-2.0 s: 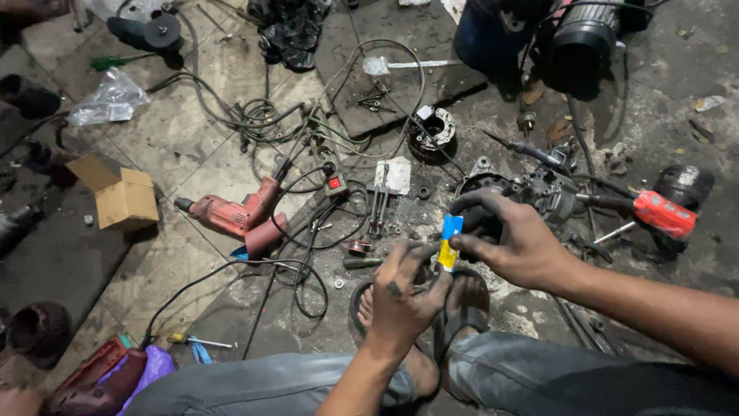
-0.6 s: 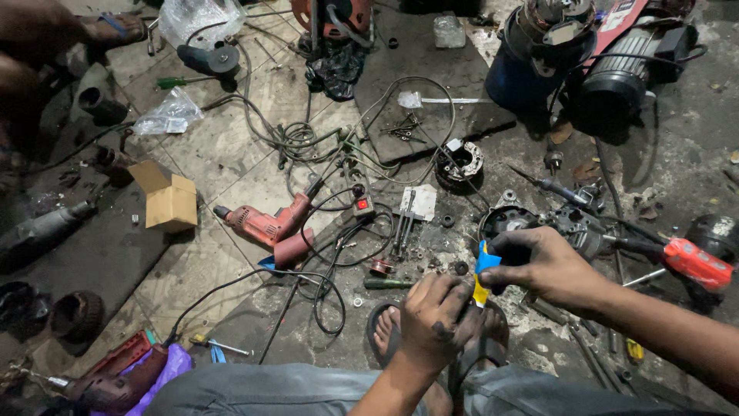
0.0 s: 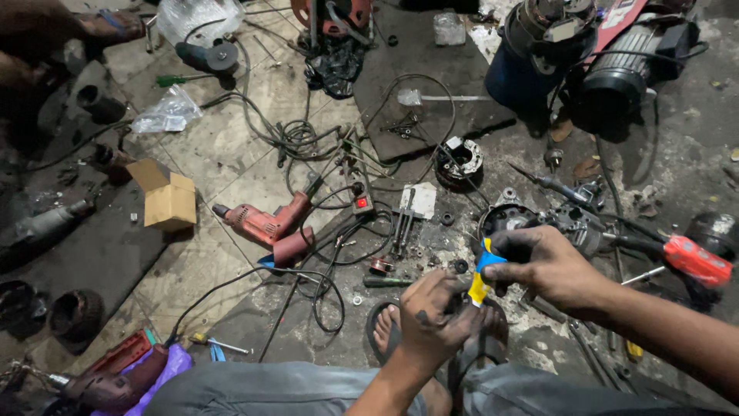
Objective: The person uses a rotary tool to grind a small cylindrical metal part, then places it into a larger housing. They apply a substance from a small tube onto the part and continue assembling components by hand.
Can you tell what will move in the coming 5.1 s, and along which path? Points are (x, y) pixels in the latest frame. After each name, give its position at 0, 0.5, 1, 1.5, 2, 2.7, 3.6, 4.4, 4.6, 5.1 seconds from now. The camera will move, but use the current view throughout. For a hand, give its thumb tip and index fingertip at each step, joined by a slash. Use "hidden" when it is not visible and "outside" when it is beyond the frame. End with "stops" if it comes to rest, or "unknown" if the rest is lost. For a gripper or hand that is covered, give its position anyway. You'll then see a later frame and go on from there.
small blue and yellow carton: (484, 275) (472, 266) (478, 269) (480, 309) (482, 312) (481, 308) (475, 310) (468, 296) (473, 302) (483, 314)
left hand: (479, 305)/(466, 283) (462, 282)/(453, 269) (471, 292)/(464, 274) (484, 299)/(475, 261) (478, 304)/(471, 273) (483, 304)/(472, 283) (480, 307)/(474, 284) (468, 281)/(460, 269) (476, 285)/(471, 282) (480, 299)/(477, 276)
right hand: (487, 276)/(484, 267) (488, 264)/(480, 255) (480, 267)/(479, 258) (487, 308)/(473, 283) (489, 308)/(483, 289) (490, 308)/(478, 288) (484, 313)/(482, 302) (489, 298)/(484, 284) (489, 296)/(482, 281) (494, 314)/(490, 295)

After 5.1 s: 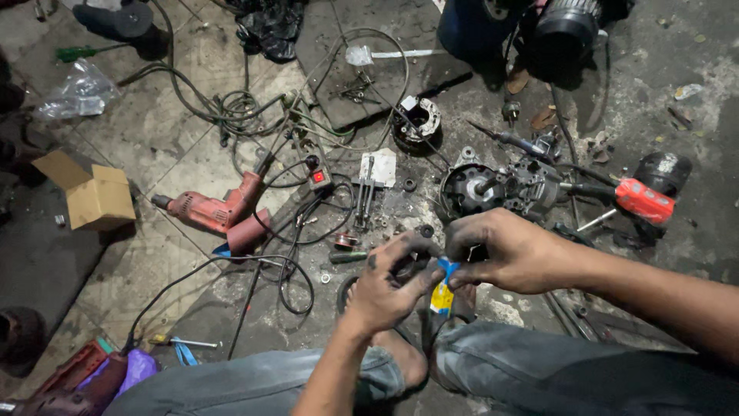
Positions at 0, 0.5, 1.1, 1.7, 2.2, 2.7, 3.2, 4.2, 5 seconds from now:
small blue and yellow carton: (443, 288) (447, 324) (445, 299) (444, 294) (438, 254) (439, 263) (432, 255) (449, 251) hidden
left hand: (440, 273)/(435, 249) (443, 293)/(436, 277) (437, 270)/(431, 255) (435, 265)/(427, 254) (447, 266)/(425, 239) (436, 259)/(425, 251) (427, 258)/(422, 254) (430, 252)/(428, 252) (462, 280)/(452, 277)
right hand: (454, 287)/(450, 267) (455, 303)/(452, 288) (457, 299)/(446, 276) (457, 311)/(441, 285) (452, 283)/(442, 269) (461, 280)/(447, 260) (452, 286)/(440, 254) (454, 265)/(448, 242) (477, 285)/(453, 236)

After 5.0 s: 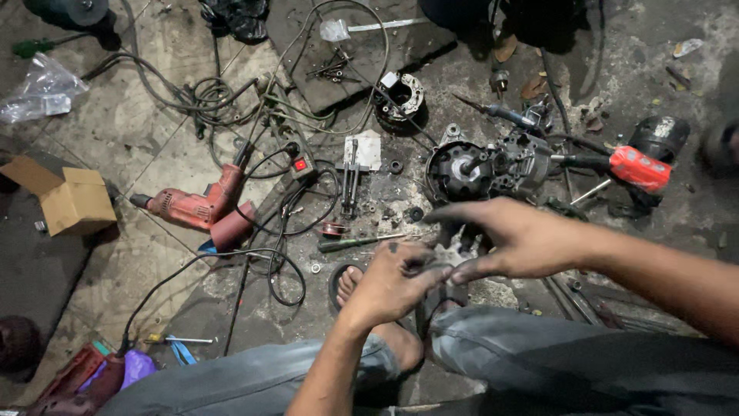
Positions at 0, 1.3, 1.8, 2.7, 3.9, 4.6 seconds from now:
torn grey cardboard piece: (445, 259) (444, 225) (483, 183) (479, 180) (487, 189) (470, 200)
red-handled utility knife: hidden hidden hidden hidden (621, 322) (598, 311)
left hand: (444, 270)/(435, 267) (447, 226)/(438, 231) (486, 187)/(479, 185) (481, 179)/(474, 183) (485, 187)/(474, 184) (463, 200)/(455, 198)
right hand: (457, 277)/(432, 225) (464, 238)/(464, 227) (501, 212)/(494, 195) (518, 233)/(507, 209) (605, 374)/(610, 358) (581, 316)/(594, 305)

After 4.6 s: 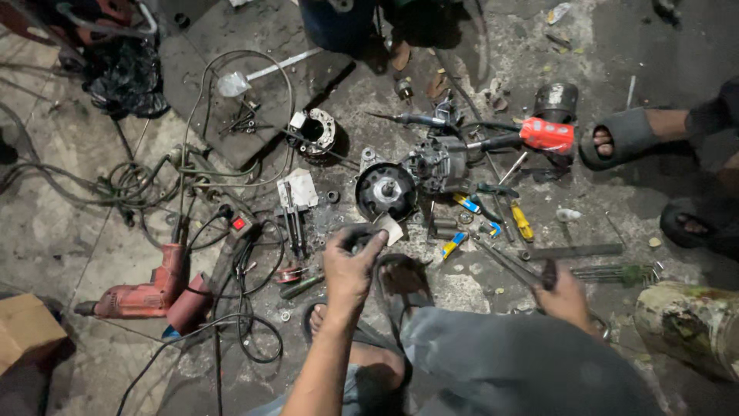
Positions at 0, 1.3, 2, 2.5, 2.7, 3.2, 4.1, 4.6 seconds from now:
torn grey cardboard piece: (389, 230) (402, 240) (408, 231) (407, 230) (406, 231) (428, 247) (457, 259) (466, 258)
red-handled utility knife: (548, 275) (453, 201) (426, 226) (425, 228) (426, 228) (437, 233) (504, 276) (489, 276)
left hand: (383, 234)/(377, 231) (403, 239)/(396, 237) (402, 228)/(393, 228) (405, 230)/(403, 232) (400, 227)/(398, 228) (421, 249)/(414, 249) (462, 261)/(449, 262) (461, 264)/(458, 253)
right hand: (535, 285)/(544, 271) (431, 232)/(426, 215) (434, 254)/(420, 231) (434, 251)/(421, 234) (439, 244)/(419, 232) (439, 255)/(442, 254) (495, 280)/(502, 268) (481, 283)/(490, 278)

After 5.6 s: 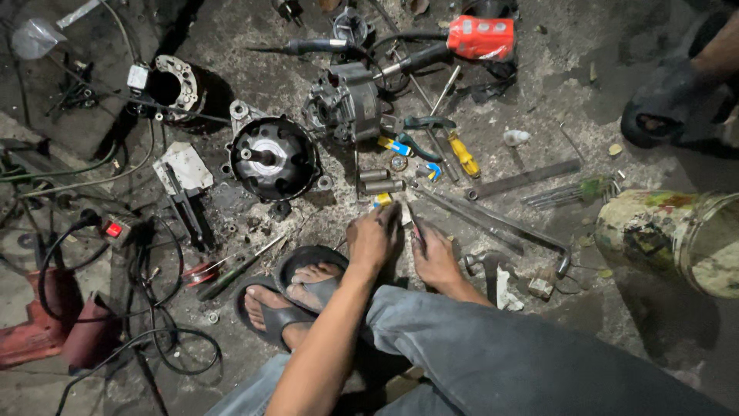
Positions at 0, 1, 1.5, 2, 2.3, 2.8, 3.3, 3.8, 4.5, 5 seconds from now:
red-handled utility knife: (418, 235) (417, 239) (417, 235) (416, 235) (415, 234) (417, 234) (416, 235) (417, 242) (422, 254) (425, 258)
left hand: (398, 222)/(398, 206) (395, 226)/(394, 209) (391, 226)/(397, 211) (397, 230)/(399, 212) (396, 234)/(398, 209) (385, 234)/(398, 211) (386, 231)/(388, 228) (387, 231)/(387, 233) stops
right hand: (413, 238)/(415, 217) (415, 242)/(416, 223) (416, 239)/(415, 221) (416, 239)/(415, 222) (417, 241)/(415, 223) (418, 240)/(417, 228) (415, 238)/(415, 224) (414, 243)/(415, 234) (420, 257)/(421, 242) (418, 257)/(419, 244)

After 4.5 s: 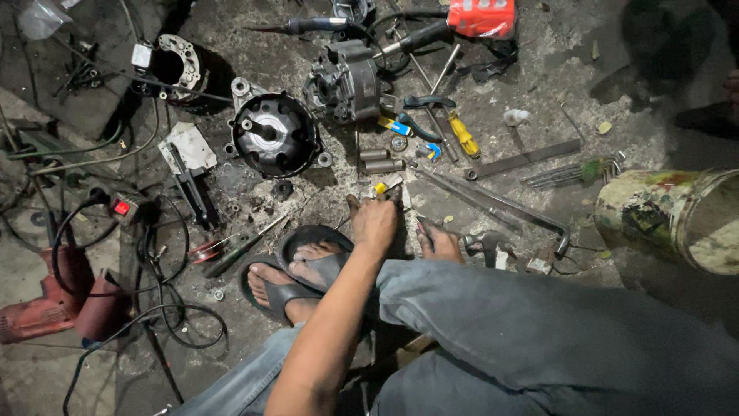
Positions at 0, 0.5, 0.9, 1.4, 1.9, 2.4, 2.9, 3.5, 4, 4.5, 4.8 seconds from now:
red-handled utility knife: (421, 232) (424, 236) (431, 211) (459, 177) (424, 195) (431, 191) (416, 217) (411, 214) (411, 213) (414, 224) (416, 227)
left hand: (387, 212)/(386, 216) (385, 211)/(385, 213) (383, 211)/(395, 194) (388, 207)/(393, 191) (398, 199)/(391, 189) (395, 204)/(398, 185) (398, 208)/(399, 191) (385, 211)/(398, 188) (388, 212)/(384, 211) stops
right hand: (419, 234)/(421, 221) (417, 234)/(418, 222) (408, 210)/(431, 216) (438, 181)/(454, 184) (411, 200)/(422, 196) (415, 196)/(426, 183) (415, 219)/(424, 201) (411, 213)/(429, 192) (406, 205)/(426, 182) (409, 217)/(425, 202) (412, 226)/(424, 213)

